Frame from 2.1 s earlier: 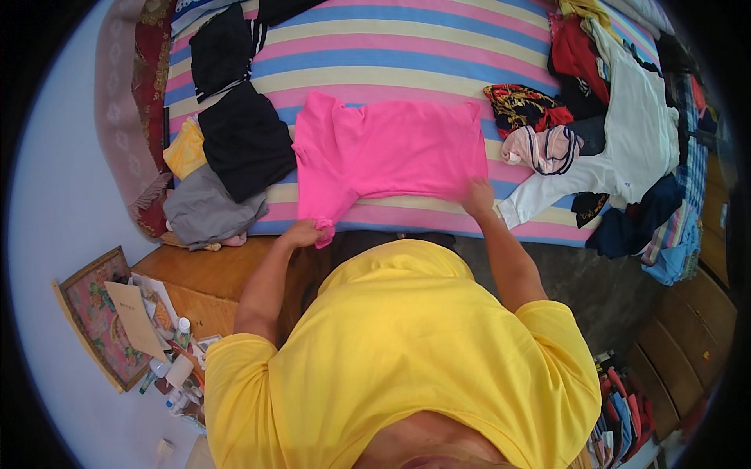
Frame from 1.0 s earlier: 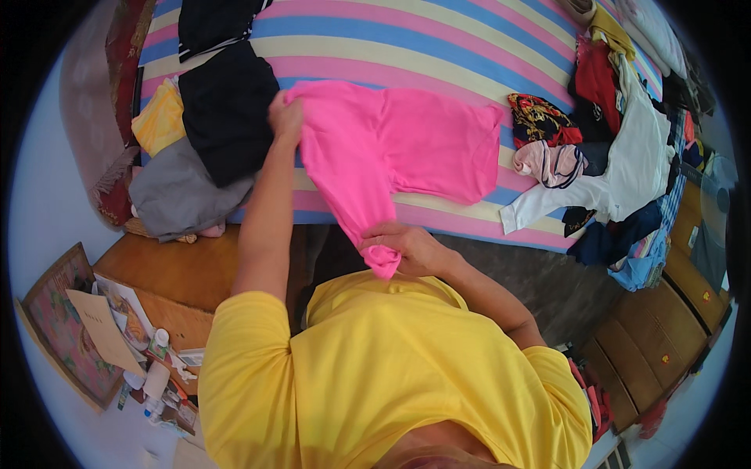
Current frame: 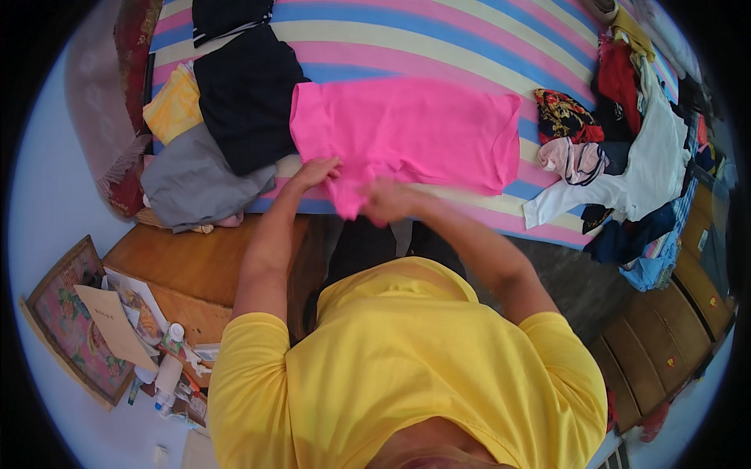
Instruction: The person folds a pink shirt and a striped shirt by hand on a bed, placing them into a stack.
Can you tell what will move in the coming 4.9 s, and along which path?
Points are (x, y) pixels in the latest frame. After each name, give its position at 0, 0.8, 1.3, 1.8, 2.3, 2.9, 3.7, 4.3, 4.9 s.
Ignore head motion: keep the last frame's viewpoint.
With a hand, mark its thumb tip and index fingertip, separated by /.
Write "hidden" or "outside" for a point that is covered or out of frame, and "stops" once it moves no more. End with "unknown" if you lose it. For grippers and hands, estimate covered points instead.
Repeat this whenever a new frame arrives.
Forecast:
pink shirt: (405, 132) (406, 132) (412, 128) (416, 130) (424, 144) (419, 121) (447, 122) (449, 101) (708, 201)
left hand: (336, 155)/(340, 167) (335, 187)/(334, 185) (329, 197)/(328, 195) (330, 180)/(316, 180) (330, 112)/(333, 98) (316, 140)/(303, 147) (378, 148)/(376, 146) (357, 16)/(356, 12) unknown
right hand: (361, 209)/(356, 203) (370, 174)/(381, 153) (356, 166)/(364, 141) (484, 122)/(497, 106) (505, 155)/(504, 140) (398, 151)/(398, 142) (376, 129)/(373, 135) (535, 71)/(527, 69) unknown

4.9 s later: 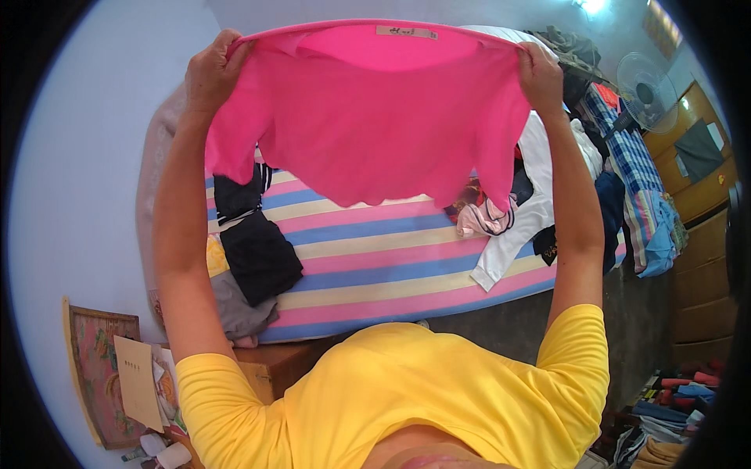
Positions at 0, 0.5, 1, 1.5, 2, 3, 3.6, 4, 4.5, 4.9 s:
pink shirt: (373, 123) (387, 181) (352, 211) (357, 204) (361, 206) (365, 213) (375, 251) (372, 232) stops
left hand: (249, 39)/(242, 39) (223, 131)/(209, 142) (262, 166)/(252, 170) (295, 151)/(293, 153) (312, 153)/(306, 148) (310, 271)/(308, 270) (323, 314)/(314, 316) (347, 237)/(339, 224) (361, 230)/(354, 212) (362, 232)/(354, 214)
right hand: (522, 50)/(518, 43) (557, 127)/(555, 117) (450, 140)/(449, 134) (400, 132)/(405, 133) (405, 138)/(410, 139) (447, 250)/(446, 251) (455, 252)/(460, 254) (457, 180)/(459, 177) (392, 212)/(392, 196) (411, 175)/(421, 163)

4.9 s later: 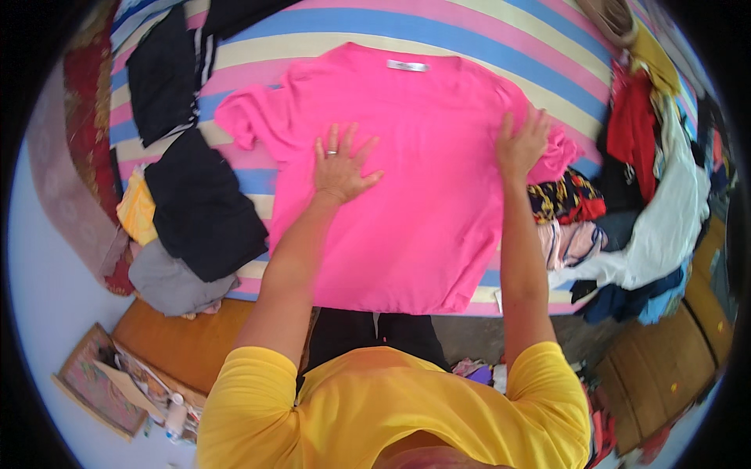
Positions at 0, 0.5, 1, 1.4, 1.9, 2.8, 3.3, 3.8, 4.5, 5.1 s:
pink shirt: (395, 185) (379, 185) (376, 185) (375, 189) (372, 192) (402, 195) (400, 211) (416, 200) (416, 194) (412, 200)
left hand: (377, 173)/(372, 136) (238, 120)/(207, 121) (221, 111)/(220, 111) (241, 142)/(230, 136) (298, 269)/(274, 267) (355, 303)/(355, 293) (306, 175)/(331, 179) (320, 98)/(318, 107) (308, 101)/(307, 106) (330, 63)/(339, 65)

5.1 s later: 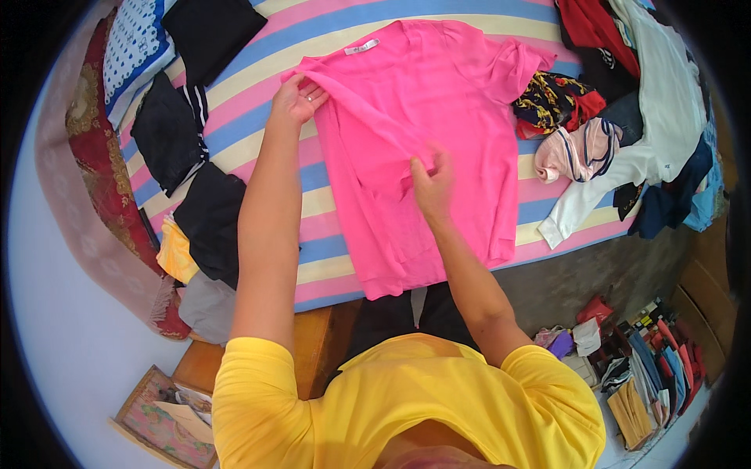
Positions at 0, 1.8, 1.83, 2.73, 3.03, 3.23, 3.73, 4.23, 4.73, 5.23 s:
left hand: (303, 71)/(312, 71) (364, 225)/(364, 223) (365, 226)/(365, 224) (378, 217)/(373, 221) (374, 218)/(369, 224) (376, 224)/(368, 228) (386, 250)/(370, 229) (472, 261)/(474, 244) (520, 239)/(516, 213) (501, 238)/(497, 237)
right hand: (412, 159)/(418, 150) (411, 200)/(418, 208) (410, 191)/(416, 198) (330, 46)/(338, 44) (334, 131)/(330, 115) (336, 130)/(331, 101) (369, 169)/(363, 140) (518, 106)/(530, 92) (514, 58)/(516, 54) (456, 15)/(460, 12)

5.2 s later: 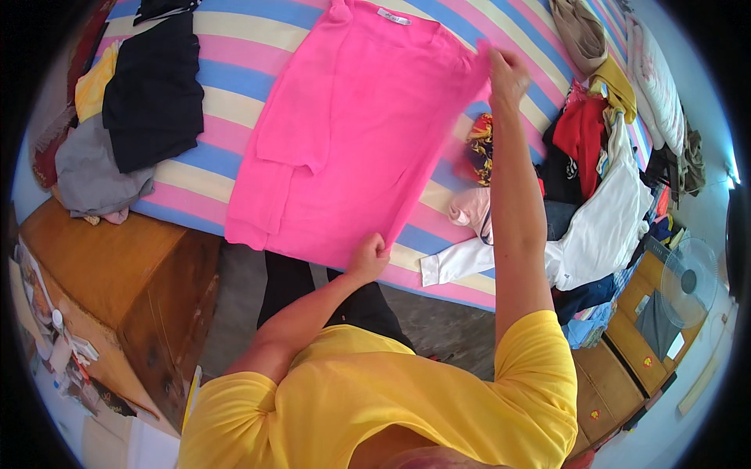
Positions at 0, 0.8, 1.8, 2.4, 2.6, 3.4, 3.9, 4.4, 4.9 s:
pink shirt: (350, 141) (339, 135) (340, 119) (343, 113) (347, 115) (351, 107) (347, 116) stops
left hand: (382, 249)/(380, 246) (316, 231)/(313, 225) (324, 239)/(308, 233) (364, 71)/(362, 75) (364, 81)/(363, 78) (333, 114)/(337, 104) (367, 189)/(369, 169) (354, 145)/(346, 138) (346, 174)/(337, 177)
right hand: (488, 51)/(492, 53) (368, 224)/(376, 209) (344, 41)/(361, 35) (360, 122)/(365, 113) (420, 103)/(425, 92) (441, 59)/(437, 59) (433, 66)/(424, 74) (408, 105)/(404, 110) (399, 144)/(397, 144)

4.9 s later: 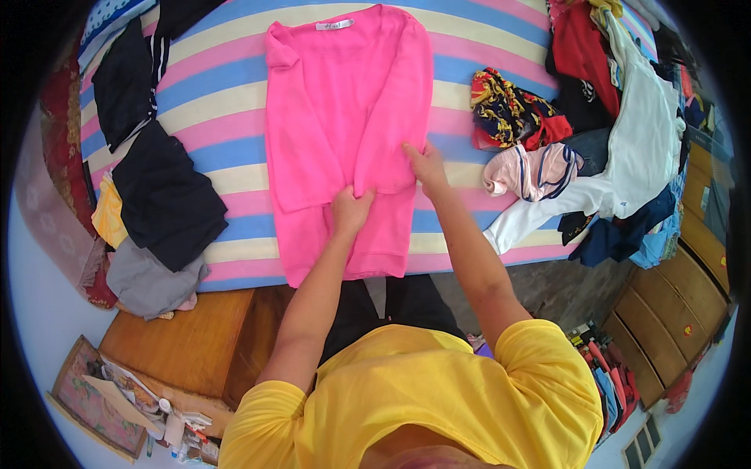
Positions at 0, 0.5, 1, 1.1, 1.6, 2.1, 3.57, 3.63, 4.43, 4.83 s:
pink shirt: (346, 141) (345, 148) (340, 146) (344, 145) (342, 141) (343, 143) (341, 147) (341, 152) (342, 150) (339, 118)
left hand: (371, 189)/(365, 194) (384, 249)/(380, 244) (360, 189)/(361, 178) (362, 190)/(365, 181) (359, 201)/(357, 193) (384, 202)/(379, 191) (380, 246)/(375, 249) (377, 249)/(371, 252) (314, 253)/(316, 243) (288, 153)/(283, 144)
right hand: (407, 140)/(405, 139) (395, 143)/(394, 138) (389, 120)/(388, 119) (399, 93)/(405, 94) (394, 66)/(398, 71) (414, 47)/(425, 49) (393, 169)/(400, 176) (400, 171)/(407, 178) (396, 236)/(390, 231) (410, 153)/(413, 146)

